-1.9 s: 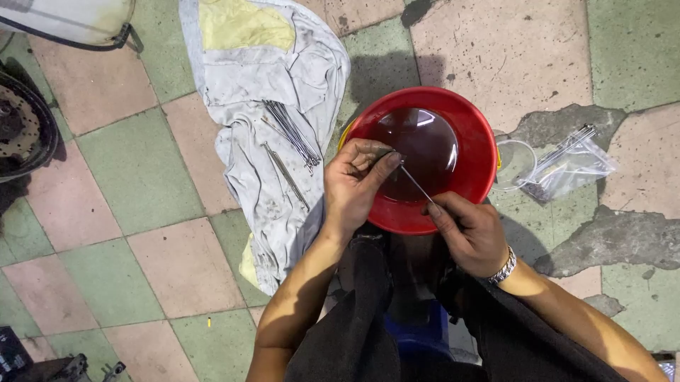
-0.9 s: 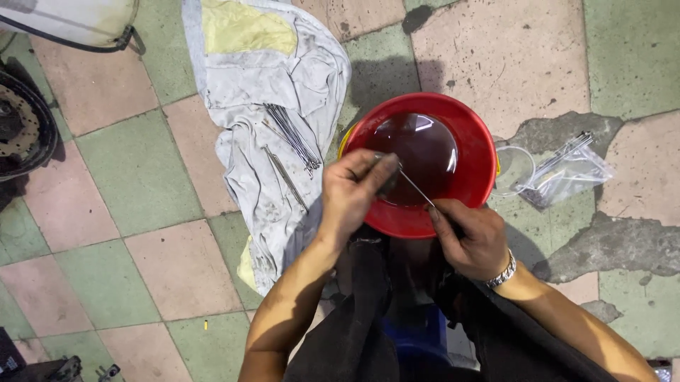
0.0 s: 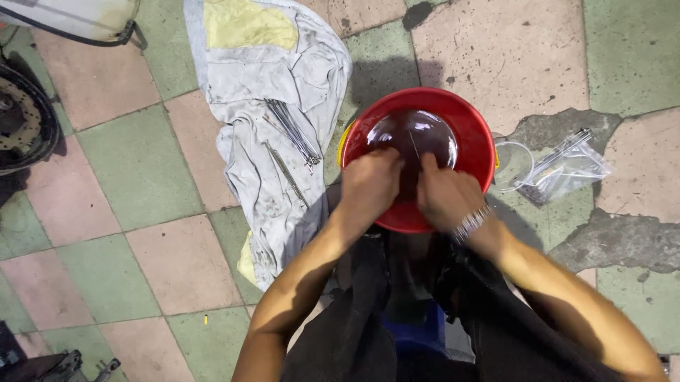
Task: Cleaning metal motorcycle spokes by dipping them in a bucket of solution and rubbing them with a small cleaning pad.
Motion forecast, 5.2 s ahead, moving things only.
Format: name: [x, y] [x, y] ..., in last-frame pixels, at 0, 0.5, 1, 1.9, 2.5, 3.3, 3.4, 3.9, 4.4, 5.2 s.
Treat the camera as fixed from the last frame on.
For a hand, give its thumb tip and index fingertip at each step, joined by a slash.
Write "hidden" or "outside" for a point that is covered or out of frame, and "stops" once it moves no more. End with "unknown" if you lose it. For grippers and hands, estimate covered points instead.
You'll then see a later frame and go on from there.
metal spoke: [416, 152] [416, 156] [415, 162] [413, 165] [410, 179] [410, 182] [411, 181] [409, 180] [409, 181] [411, 175]
small dark cleaning pad: [389, 163] [398, 170] [407, 177] [407, 176] [391, 169] [387, 175] [394, 180] [392, 179] [397, 181] [405, 183]
left hand: [401, 163]/[396, 167] [400, 176]/[402, 149] [405, 167]/[412, 159] [412, 170]/[411, 161] [397, 158]/[390, 146] [394, 158]/[388, 152] [402, 165]/[397, 159] [402, 163]/[395, 160] [405, 164]/[400, 164] [412, 162]/[407, 169]
right hand: [422, 185]/[425, 172] [423, 183]/[430, 189] [423, 196]/[415, 192] [421, 201]/[415, 199] [422, 207]/[414, 206] [424, 213]/[417, 217] [424, 212]/[417, 217] [422, 211]/[416, 216] [419, 213]/[415, 209] [422, 206]/[421, 204]

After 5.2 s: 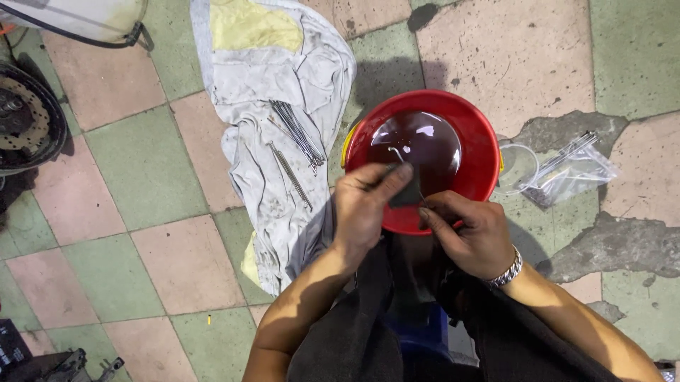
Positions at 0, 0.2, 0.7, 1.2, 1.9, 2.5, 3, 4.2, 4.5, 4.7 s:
metal spoke: [411, 178] [412, 182] [410, 182] [410, 185] [406, 155] [394, 155] [287, 135] hidden hidden hidden
small dark cleaning pad: [406, 187] [397, 177] [395, 176] [396, 179] [397, 168] [382, 161] [296, 162] hidden hidden hidden
left hand: [412, 166]/[407, 172] [397, 152]/[396, 159] [399, 153]/[397, 161] [395, 159]/[394, 164] [401, 145]/[396, 149] [389, 140]/[383, 143] [294, 152]/[291, 159] [301, 193]/[294, 193] [297, 193]/[290, 195] [295, 187]/[291, 192]
right hand: [423, 209]/[422, 207] [422, 209]/[421, 207] [420, 211]/[418, 211] [421, 214]/[417, 212] [426, 205]/[416, 193] [431, 201]/[416, 198] [412, 200]/[407, 189] [407, 209]/[403, 195] [409, 208]/[405, 195] [421, 212]/[418, 197]

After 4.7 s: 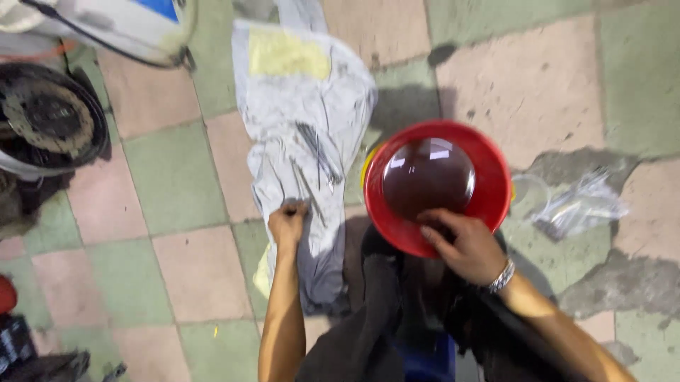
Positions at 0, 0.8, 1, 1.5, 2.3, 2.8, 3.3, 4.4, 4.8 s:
small dark cleaning pad: hidden [427, 204] [429, 204] [432, 203] [439, 201] [431, 207] [446, 186] [450, 185] [444, 170]
metal spoke: [296, 186] [464, 201] [448, 168] [440, 168] [425, 169] [420, 181] [430, 162] [434, 155] [425, 160]
left hand: [304, 204]/[300, 208] [424, 206]/[427, 194] [409, 183]/[417, 167] [411, 188]/[409, 194] [440, 193]/[432, 186] [442, 196]/[430, 178] [440, 192]/[428, 181] [449, 183]/[441, 178] [400, 121]/[398, 116]
right hand: [423, 228]/[420, 214] [493, 214]/[497, 204] [456, 195]/[457, 181] [442, 195]/[439, 194] [448, 212]/[441, 203] [445, 217]/[436, 209] [449, 210]/[445, 206] [447, 198]/[445, 218] [439, 192]/[442, 214]

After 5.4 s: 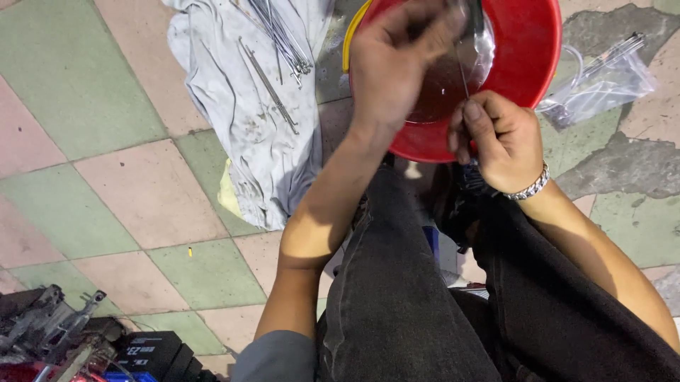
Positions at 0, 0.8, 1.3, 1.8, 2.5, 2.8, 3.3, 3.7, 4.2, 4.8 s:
small dark cleaning pad: [470, 18] [490, 33] [491, 52] [484, 53] [475, 55] [477, 60] [479, 67] [474, 75] [468, 84] [476, 17]
metal spoke: [461, 66] [473, 65] [476, 55] [465, 56] [464, 55] [460, 62] [471, 50] [462, 56] [459, 51] [469, 58]
left hand: [457, 21]/[451, 9] [477, 34]/[474, 32] [484, 65]/[477, 59] [457, 4]/[439, 9] [470, 60]/[465, 58] unknown
right hand: [469, 104]/[459, 127] [470, 109]/[461, 128] [474, 107]/[465, 127] [465, 112]/[461, 134] [464, 109]/[466, 138] [462, 117]/[464, 149] [471, 108]/[477, 134] [468, 110]/[467, 144] [464, 110]/[466, 145] [474, 117]/[477, 145]

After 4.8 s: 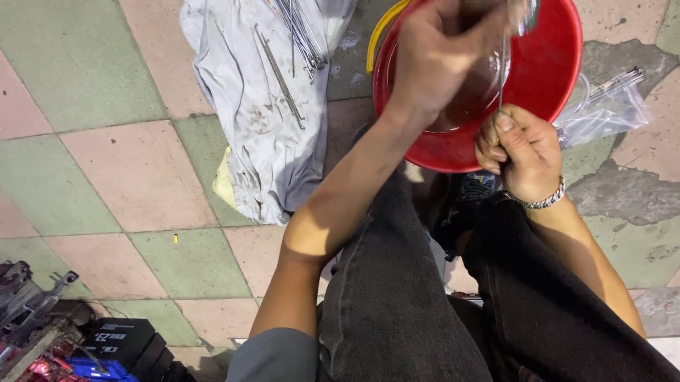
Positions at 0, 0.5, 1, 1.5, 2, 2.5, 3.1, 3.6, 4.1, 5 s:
small dark cleaning pad: [525, 15] [524, 79] [516, 47] [505, 8] [509, 73] [508, 10] [503, 8] [526, 85] [521, 82] [510, 78]
metal spoke: [503, 58] [514, 43] [507, 56] [488, 57] [501, 47] [494, 61] [493, 57] [521, 43] [494, 57] [505, 42]
left hand: [511, 23]/[501, 22] [519, 88]/[505, 81] unknown
right hand: [502, 118]/[499, 147] [510, 112]/[514, 143] [510, 120]/[514, 147] [490, 118]/[488, 150] [497, 105]/[489, 135] [492, 116]/[486, 144] [491, 114]/[487, 144] [510, 116]/[507, 143] [489, 115]/[485, 142] [496, 107]/[491, 139]

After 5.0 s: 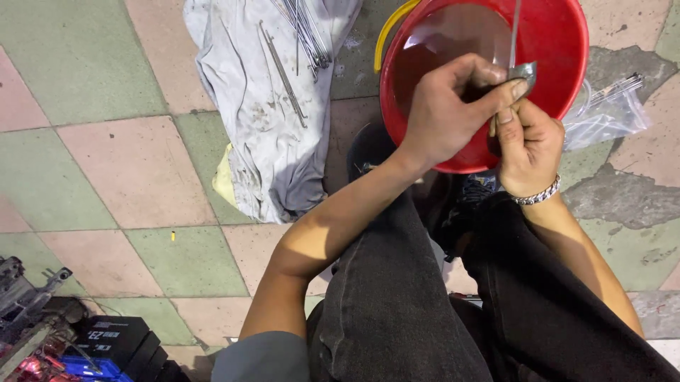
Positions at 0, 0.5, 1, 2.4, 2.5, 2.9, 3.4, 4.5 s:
small dark cleaning pad: [522, 80] [518, 28] hidden hidden [496, 8] [496, 62] [497, 17] [493, 8]
metal spoke: [514, 45] [505, 49] [499, 53] [480, 60] [481, 61] [485, 53] [480, 65] [477, 62]
left hand: [518, 86]/[498, 92] [515, 43]/[507, 43] unknown
right hand: [503, 108]/[497, 140] [503, 109]/[496, 138] [497, 113]/[494, 142] [481, 116]/[471, 104] [477, 114]/[464, 107] [483, 111]/[474, 115] [474, 123]/[465, 110] [474, 120]/[461, 117]

